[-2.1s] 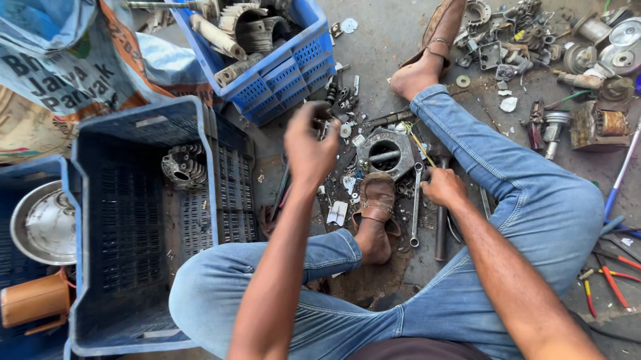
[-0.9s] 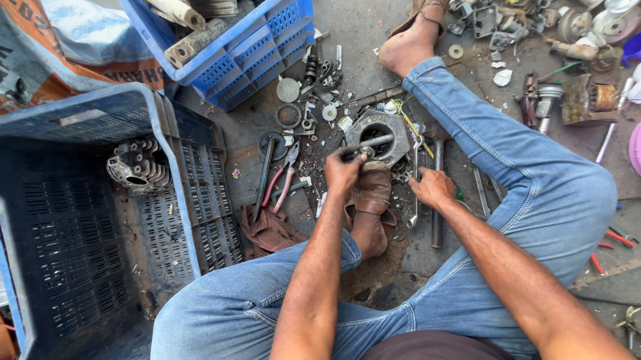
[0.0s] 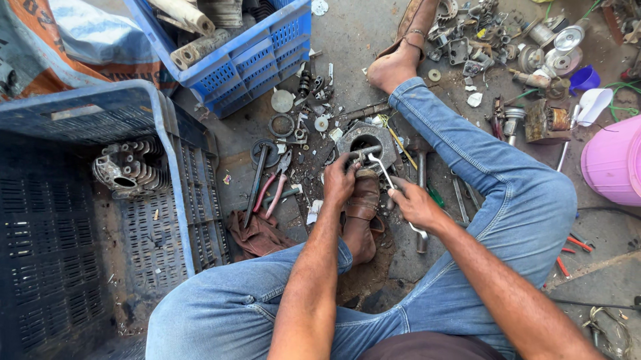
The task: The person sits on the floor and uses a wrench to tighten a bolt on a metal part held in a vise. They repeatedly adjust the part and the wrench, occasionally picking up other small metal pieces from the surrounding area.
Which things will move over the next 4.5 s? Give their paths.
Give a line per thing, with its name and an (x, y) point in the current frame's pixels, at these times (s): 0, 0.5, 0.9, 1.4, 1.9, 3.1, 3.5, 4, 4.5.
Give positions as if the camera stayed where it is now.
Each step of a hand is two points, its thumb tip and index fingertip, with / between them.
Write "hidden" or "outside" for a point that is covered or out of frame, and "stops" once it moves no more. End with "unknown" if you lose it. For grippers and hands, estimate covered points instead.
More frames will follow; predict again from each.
silver ring wrench: (397, 194) (396, 184) (389, 189) (384, 185) (386, 188) (398, 202) (402, 190) (402, 188) (393, 193)
right hand: (391, 193)/(389, 178) (387, 181)/(389, 190) (387, 192)/(389, 178) (388, 195)/(392, 190) (387, 197)/(394, 193) (399, 205)/(404, 208) (398, 194)/(404, 191) (398, 193)/(409, 190) (389, 203)/(397, 197)

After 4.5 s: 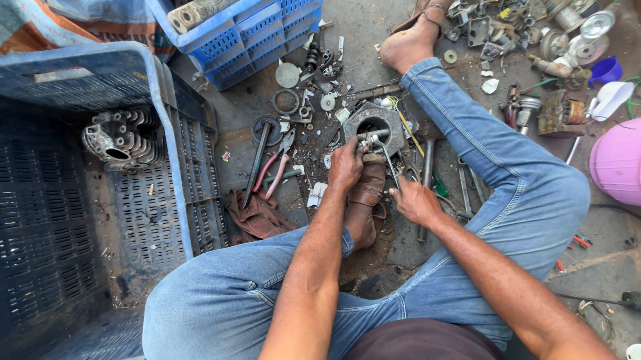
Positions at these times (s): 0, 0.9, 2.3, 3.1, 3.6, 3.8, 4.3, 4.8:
silver ring wrench: (397, 180) (402, 179) (406, 182) (400, 174) (402, 172) (398, 171) (394, 172) (416, 163)
right hand: (392, 190)/(401, 184) (399, 188)/(410, 183) (409, 191)/(417, 190) (403, 189)/(409, 182) (405, 190)/(411, 176) (400, 189)/(407, 176) (392, 181)/(401, 173) (414, 169)/(420, 164)

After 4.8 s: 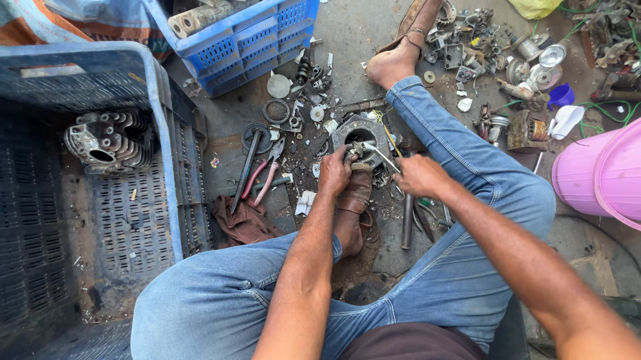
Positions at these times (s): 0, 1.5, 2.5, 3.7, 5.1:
silver ring wrench: (399, 172) (375, 178) (384, 176) (390, 148) (391, 193)
right hand: (397, 177)/(403, 173) (371, 193)/(378, 184) (384, 190)/(390, 181) (397, 150)/(405, 148) (376, 147)/(382, 151)

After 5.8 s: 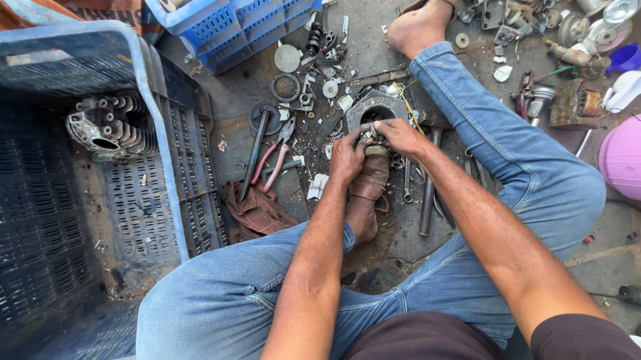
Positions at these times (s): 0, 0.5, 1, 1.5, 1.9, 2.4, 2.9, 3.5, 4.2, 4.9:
silver ring wrench: (408, 176) (408, 176) (408, 166) (419, 151) (420, 155) (410, 163) (412, 153) (412, 144) (410, 162) (409, 169)
right hand: (374, 123)/(372, 135) (389, 123)/(392, 128) (404, 162)/(418, 160) (411, 151)/(420, 155) (418, 154)/(416, 161) (410, 167)/(417, 170) (415, 159)/(422, 156) (419, 150)/(422, 149) (413, 167)/(421, 169) (408, 173)/(417, 173)

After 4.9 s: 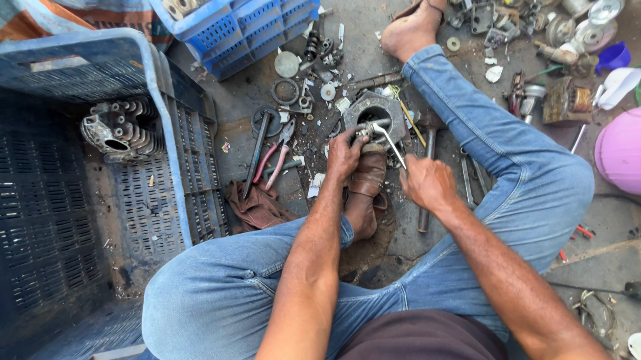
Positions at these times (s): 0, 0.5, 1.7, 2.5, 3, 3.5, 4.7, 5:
silver ring wrench: (404, 164) (399, 169) (390, 161) (393, 161) (391, 164) (395, 162) (407, 133) (402, 156)
left hand: (366, 137)/(361, 129) (366, 136)/(361, 128) (374, 131)/(361, 122) (377, 131)/(356, 116) (364, 119)/(359, 115) (364, 121)/(358, 117) (367, 118)/(364, 119) (369, 120)/(368, 123)
right hand: (404, 170)/(413, 170) (398, 174)/(407, 179) (394, 170)/(396, 163) (395, 173)/(400, 166) (388, 175)/(396, 165) (393, 174)/(401, 165) (411, 142)/(423, 149) (401, 165)/(413, 164)

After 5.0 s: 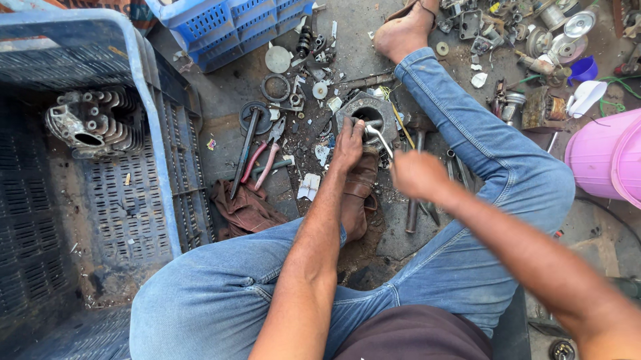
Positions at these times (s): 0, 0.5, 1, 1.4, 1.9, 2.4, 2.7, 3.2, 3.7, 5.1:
silver ring wrench: (393, 157) (384, 161) (401, 164) (405, 142) (406, 127) (404, 142) (405, 127) (397, 134) (383, 165) (418, 133)
right hand: (392, 166)/(403, 165) (385, 176)/(391, 165) (399, 171)/(407, 168) (403, 147)/(421, 144) (402, 133)/(421, 127) (405, 153)/(420, 146) (401, 133)/(423, 127) (406, 144)/(417, 140) (386, 179)/(393, 167) (425, 139)/(430, 134)

